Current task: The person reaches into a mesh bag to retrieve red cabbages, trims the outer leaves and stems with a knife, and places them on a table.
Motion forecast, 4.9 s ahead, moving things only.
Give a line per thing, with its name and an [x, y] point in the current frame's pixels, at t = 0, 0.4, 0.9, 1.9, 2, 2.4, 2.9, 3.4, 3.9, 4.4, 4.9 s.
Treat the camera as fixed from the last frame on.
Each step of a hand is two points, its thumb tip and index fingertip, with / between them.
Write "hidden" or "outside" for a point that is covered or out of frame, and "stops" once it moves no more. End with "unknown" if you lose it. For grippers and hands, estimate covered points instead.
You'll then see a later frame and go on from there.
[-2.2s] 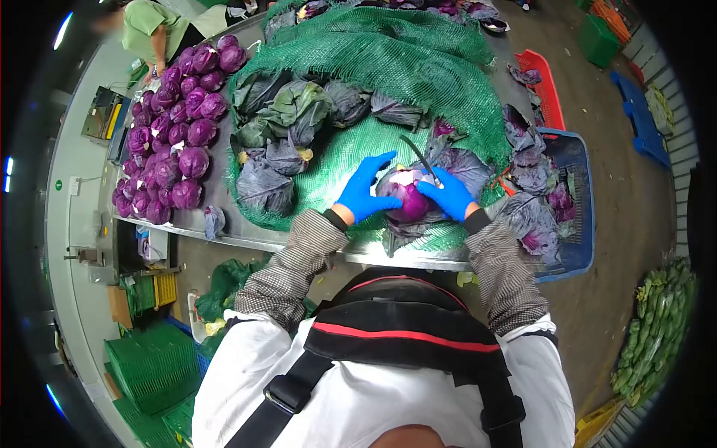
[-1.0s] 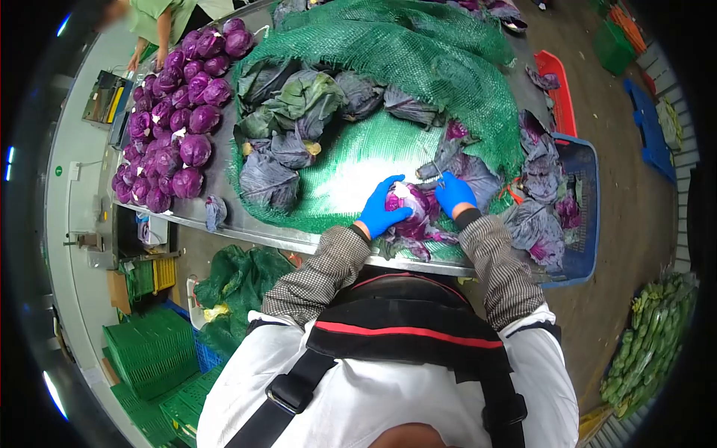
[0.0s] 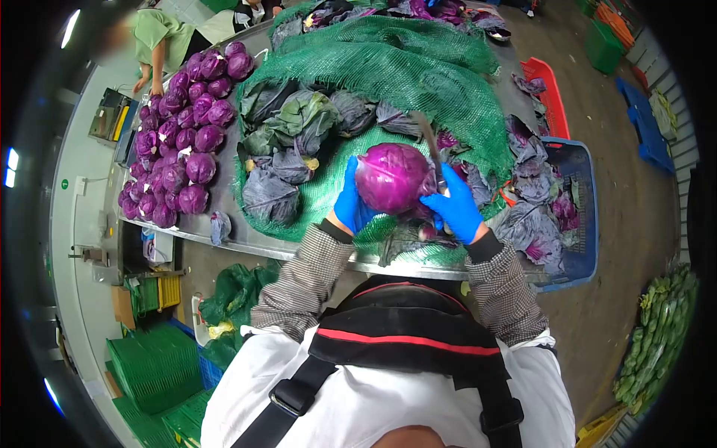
curved knife: [432, 151] [476, 158] [405, 185] [435, 175] [450, 161] [438, 167] [448, 160] [487, 140] [417, 175] [423, 165] [413, 149]
red cabbage: [392, 178] [382, 194] [388, 208] [391, 207] [392, 202] [405, 200] [397, 184] [378, 183] [375, 182] [373, 180] [370, 179]
left hand: [346, 155]/[386, 153] [349, 184]/[376, 171] [397, 227]/[374, 183] [400, 228]/[374, 182] [399, 223]/[371, 177] [407, 217]/[393, 172] [370, 174]/[398, 165] [342, 177]/[383, 169] unknown
right hand: [422, 196]/[425, 165] [466, 175]/[482, 151] [412, 202]/[411, 196] [432, 187]/[436, 176] [450, 181]/[455, 172] [442, 203]/[444, 194] [432, 184]/[451, 145] [469, 169]/[473, 159] [411, 206]/[428, 191] [414, 196]/[424, 188] [405, 186]/[413, 180]

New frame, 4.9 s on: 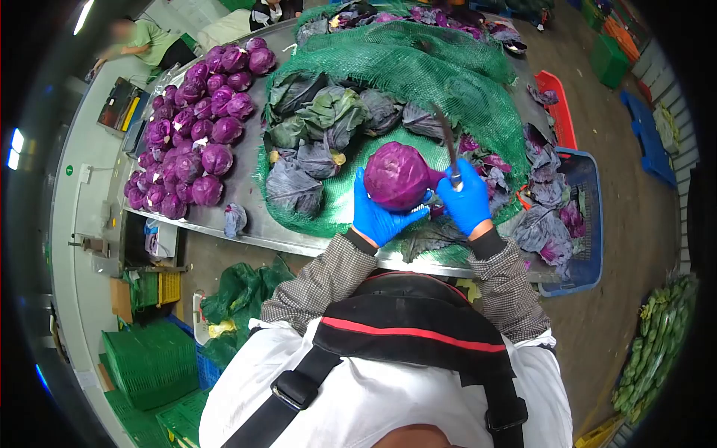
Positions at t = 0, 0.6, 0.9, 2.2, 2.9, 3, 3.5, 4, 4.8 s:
curved knife: [449, 146] [413, 154] [396, 163] [377, 191] [448, 163] [452, 171] [455, 178] [453, 160] [427, 179]
red cabbage: [397, 177] [290, 154] [192, 139] [187, 167] stops
red cabbage: [318, 159] [318, 159] [318, 159] [340, 163] [414, 185] [423, 190] [430, 181] [417, 193] [405, 201]
left hand: [356, 169]/[402, 164] [242, 160]/[270, 143] [168, 148]/[188, 144] [344, 159]/[330, 143] [425, 203]/[394, 164] [433, 207]/[400, 168] [435, 191]/[406, 157] [412, 209]/[391, 167] [414, 215]/[396, 173]
right hand: [441, 180]/[448, 176] [411, 175]/[417, 181] [395, 184]/[400, 188] [373, 166]/[369, 174] [440, 178]/[438, 178] [446, 191]/[445, 184] [457, 197]/[459, 195] [452, 182]/[455, 171] [426, 204]/[435, 194]

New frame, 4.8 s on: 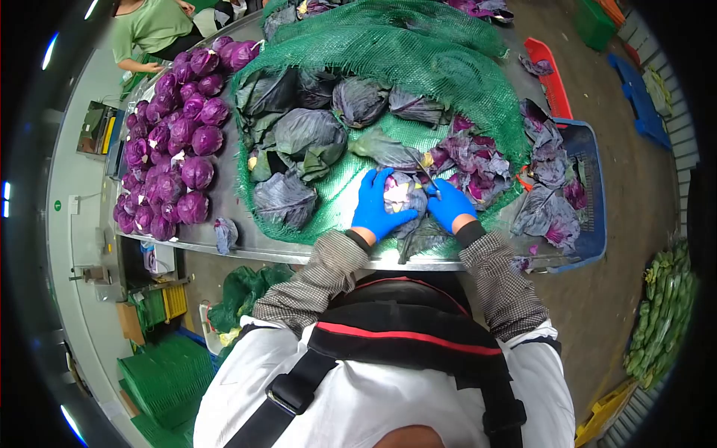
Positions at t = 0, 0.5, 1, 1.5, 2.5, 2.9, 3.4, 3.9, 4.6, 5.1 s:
curved knife: [423, 170] [410, 188] [415, 166] [424, 159] [420, 154] [435, 168] [443, 198] [467, 188] [478, 173] [468, 151]
red cabbage: [402, 199] [399, 194] [397, 194] [401, 190] [403, 204] [416, 201] [424, 203] [429, 206] [411, 197] [408, 186]
left hand: [413, 214]/[389, 170] [408, 203]/[378, 163] [398, 213]/[380, 168] [382, 209]/[370, 176] [400, 197]/[389, 177] [415, 226]/[421, 177] [434, 210]/[409, 169] [440, 214]/[416, 176] [400, 186]/[404, 168] [388, 177]/[401, 151]
right hand: [425, 198]/[433, 185] [424, 205]/[430, 204] [422, 181]/[425, 171] [419, 180]/[424, 174] [416, 174]/[428, 165] [436, 192]/[438, 183] [452, 216]/[456, 214] [470, 201]/[473, 203] [477, 193]/[485, 185] [460, 195]/[460, 181]

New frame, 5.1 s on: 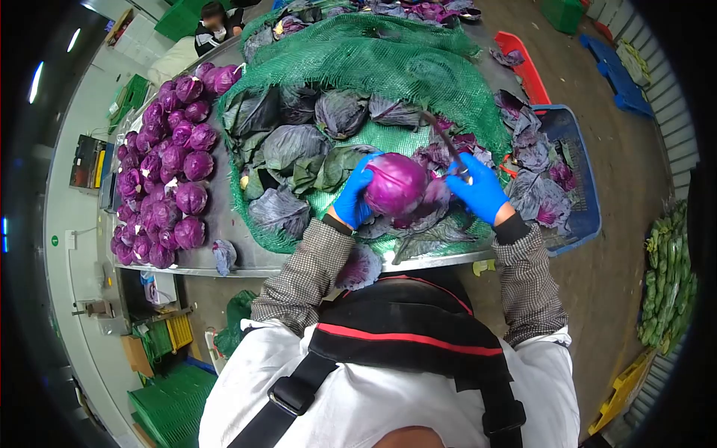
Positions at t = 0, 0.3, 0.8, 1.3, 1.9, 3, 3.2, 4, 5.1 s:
curved knife: [447, 143] [425, 156] [466, 160] [415, 213] [411, 190] [414, 152] [431, 160] [407, 147] [397, 177]
red cabbage: [394, 185] [395, 176] [371, 181] [379, 191] [391, 195] [383, 189] [380, 188] [368, 184] [373, 198]
left hand: [374, 177]/[385, 153] [353, 157]/[401, 157] [336, 164]/[380, 157] [381, 224]/[359, 163] [400, 204]/[378, 166] [388, 213]/[364, 161] unknown
right hand: [444, 186]/[444, 173] [409, 194]/[429, 146] [453, 183]/[464, 169] [414, 175]/[392, 204] [420, 205]/[425, 204] [409, 172]/[417, 153] [425, 184]/[425, 168] [398, 183]/[406, 164] [400, 195]/[398, 203]

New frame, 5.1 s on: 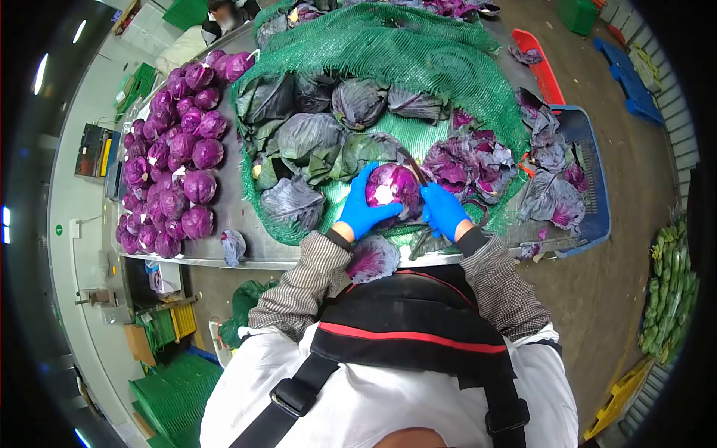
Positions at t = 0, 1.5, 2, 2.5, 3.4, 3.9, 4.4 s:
curved knife: [417, 171] [460, 157] [433, 158] [437, 162] [463, 148] [442, 139] [481, 114]
red cabbage: [393, 192] [413, 199] [413, 186] [409, 186] [407, 177] [387, 160] [360, 156]
left hand: [399, 213]/[375, 166] [422, 224]/[402, 169] [427, 221]/[402, 159] [422, 219]/[395, 161] [376, 163]/[403, 156] [341, 155]/[393, 147] [325, 160]/[365, 145]
right hand: [420, 190]/[417, 198] [448, 169]/[458, 150] [429, 205]/[442, 171] [426, 201]/[434, 183] [453, 165]/[464, 154] [439, 175]/[456, 138] [458, 152]/[462, 132]

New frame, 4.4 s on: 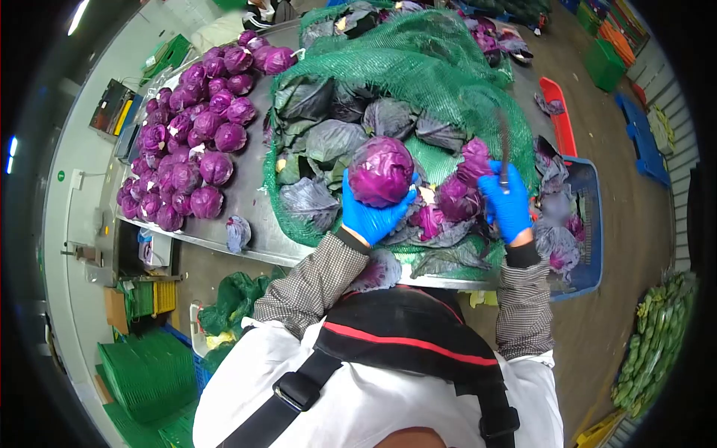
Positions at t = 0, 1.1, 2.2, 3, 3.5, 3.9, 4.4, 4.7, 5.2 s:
curved knife: [504, 155] [378, 139] [431, 184] [467, 170] [453, 193] [462, 195] [468, 201] [451, 189] [556, 172]
red cabbage: [381, 171] [178, 145] stops
leafy red cabbage: [335, 144] [335, 144] [354, 150] [403, 156] [420, 197] [435, 194] [438, 201] [408, 193] [401, 182]
left hand: [356, 169]/[394, 162] [271, 119]/[276, 107] [365, 172]/[352, 134] [404, 165]/[380, 124] [434, 206]/[412, 156] [455, 210]/[435, 166] [448, 218]/[444, 174] [404, 185]/[383, 152] [419, 202]/[401, 159]
right hand: [479, 184]/[484, 167] [370, 163]/[368, 163] [422, 201]/[421, 205] [455, 197]/[454, 191] [458, 211]/[459, 209] [465, 212]/[465, 211] [469, 212]/[474, 206] [451, 206]/[457, 190] [548, 188]/[555, 182]

